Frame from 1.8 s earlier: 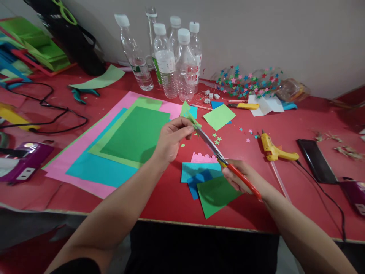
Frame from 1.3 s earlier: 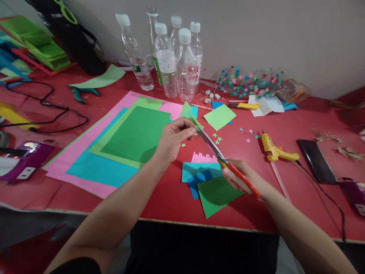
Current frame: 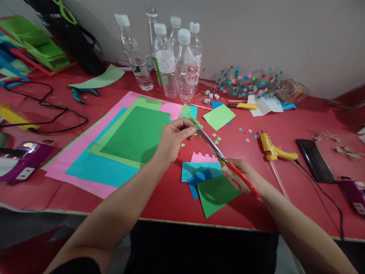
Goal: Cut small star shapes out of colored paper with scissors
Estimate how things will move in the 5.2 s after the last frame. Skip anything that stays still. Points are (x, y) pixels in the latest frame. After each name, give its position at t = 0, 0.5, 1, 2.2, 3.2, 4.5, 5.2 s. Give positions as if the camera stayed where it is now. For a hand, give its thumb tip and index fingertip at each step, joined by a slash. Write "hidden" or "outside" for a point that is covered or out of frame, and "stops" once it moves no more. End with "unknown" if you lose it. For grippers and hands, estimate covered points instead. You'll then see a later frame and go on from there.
red-handled scissors: (222, 160) (222, 160) (222, 160) (227, 154) (233, 150) (247, 140) (242, 141)
light green paper with star cutouts: (190, 117) (191, 120) (195, 131) (197, 137) (214, 163) (222, 153) (209, 134)
left hand: (196, 129)/(194, 131) (194, 127)/(193, 130) (196, 128)/(195, 131) (199, 130)/(195, 131) (212, 140)/(211, 141) (218, 158)/(214, 149) (210, 144)/(208, 151)
right hand: (218, 168)/(231, 178) (219, 168)/(228, 177) (220, 169)/(227, 177) (220, 164)/(227, 171) (225, 160)/(231, 162) (232, 151)/(235, 154) (236, 149)/(236, 161)

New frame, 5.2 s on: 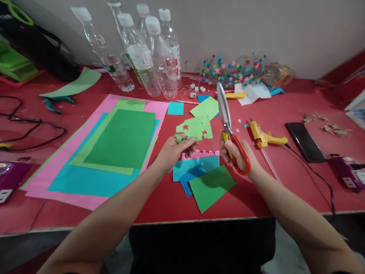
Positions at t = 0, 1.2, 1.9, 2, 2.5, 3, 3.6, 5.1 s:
red-handled scissors: (228, 132) (210, 154) stops
light green paper with star cutouts: (194, 129) (178, 117) (177, 117) (177, 117) (177, 117) (177, 117) (177, 118) (174, 126)
left hand: (196, 139)/(195, 146) (182, 131)/(185, 138) (182, 132)/(183, 138) (182, 131)/(182, 138) (181, 131)/(181, 138) (181, 131)/(183, 137) (182, 131)/(183, 137) (181, 131)/(179, 128)
right hand: (222, 141)/(225, 153) (205, 164)/(219, 169) (204, 164)/(218, 170) (204, 165)/(218, 169) (204, 165)/(217, 169) (205, 162)/(219, 169) (205, 162)/(219, 169) (208, 163)/(219, 171)

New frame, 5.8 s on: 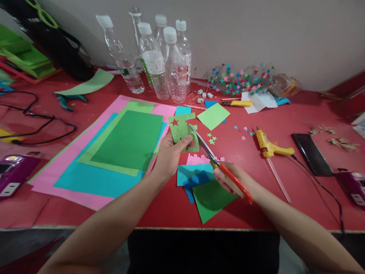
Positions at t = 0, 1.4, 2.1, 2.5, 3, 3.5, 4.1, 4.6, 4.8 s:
red-handled scissors: (215, 161) (219, 157) (225, 151) (226, 158) (225, 155) (226, 159) (224, 159) (222, 161) (221, 161)
light green paper with star cutouts: (184, 131) (189, 128) (197, 120) (192, 122) (190, 119) (189, 121) (195, 117) (194, 120) (194, 120)
left hand: (191, 136)/(189, 137) (196, 130)/(194, 133) (195, 134)/(194, 129) (199, 135)/(193, 140) (196, 129)/(193, 131) (195, 130)/(192, 129) (194, 127)/(195, 138) (193, 130)/(193, 138) (194, 130)/(193, 138)
right hand: (210, 170)/(222, 180) (213, 163)/(225, 172) (218, 160)/(229, 165) (218, 165)/(232, 167) (220, 165)/(232, 170) (221, 168)/(234, 174) (220, 167)/(230, 174) (219, 171)/(231, 178) (218, 172)/(230, 179)

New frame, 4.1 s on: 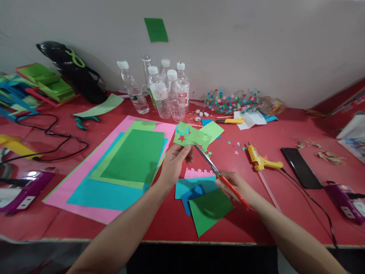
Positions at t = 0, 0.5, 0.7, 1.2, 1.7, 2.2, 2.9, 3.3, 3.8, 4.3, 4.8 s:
left hand: (190, 146)/(191, 155) (189, 148)/(189, 155) (190, 148)/(189, 154) (189, 149)/(188, 155) (189, 149)/(188, 155) (190, 149)/(189, 157) (190, 150)/(189, 157) (187, 147)/(183, 147) (189, 148)/(185, 150) stops

